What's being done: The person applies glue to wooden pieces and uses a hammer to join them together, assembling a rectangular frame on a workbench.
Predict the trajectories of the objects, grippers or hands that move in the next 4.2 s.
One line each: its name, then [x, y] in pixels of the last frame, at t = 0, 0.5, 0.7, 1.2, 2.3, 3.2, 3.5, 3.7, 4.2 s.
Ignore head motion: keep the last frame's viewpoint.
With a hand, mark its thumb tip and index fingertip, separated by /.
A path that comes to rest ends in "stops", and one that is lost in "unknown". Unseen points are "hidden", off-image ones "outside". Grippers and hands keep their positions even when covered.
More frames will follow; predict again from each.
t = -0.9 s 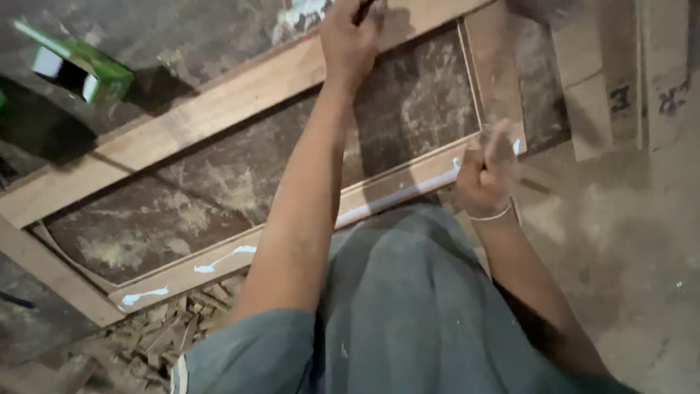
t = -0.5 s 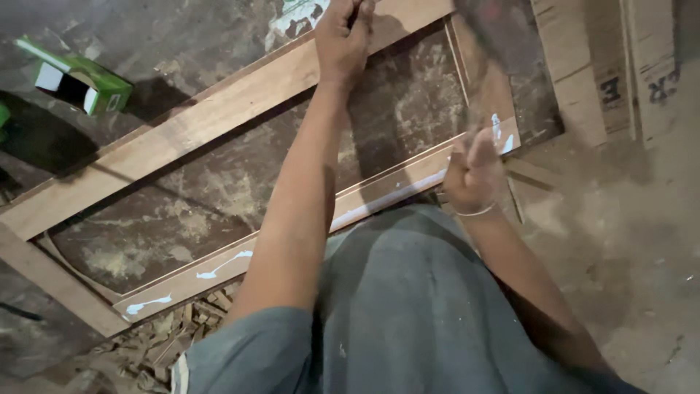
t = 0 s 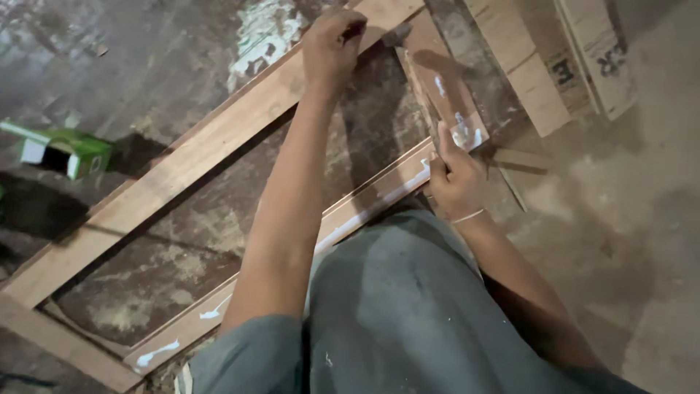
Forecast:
wooden-handled hammer: [422, 96] [422, 79] [422, 72] [417, 65] [405, 63] [323, 30] [355, 39] stops
bunch of small dark nails: [351, 32] hidden hidden hidden hidden hidden [226, 222] [216, 262] [232, 275]
left hand: [355, 29]/[354, 19] [370, 30]/[363, 18] [369, 32]/[362, 21] [360, 32]/[348, 19] [347, 30]/outside [313, 95]/[298, 60] [238, 226]/[224, 207] [227, 261]/[215, 246] [244, 273]/[236, 261]
right hand: [434, 157]/[439, 122] [434, 142]/[436, 107] [433, 135]/[430, 121] [436, 133]/[433, 115] [431, 133]/[431, 107] [388, 48]/[378, 11] [458, 45]/[479, 14] [458, 44]/[467, 24] [451, 115]/[458, 97]

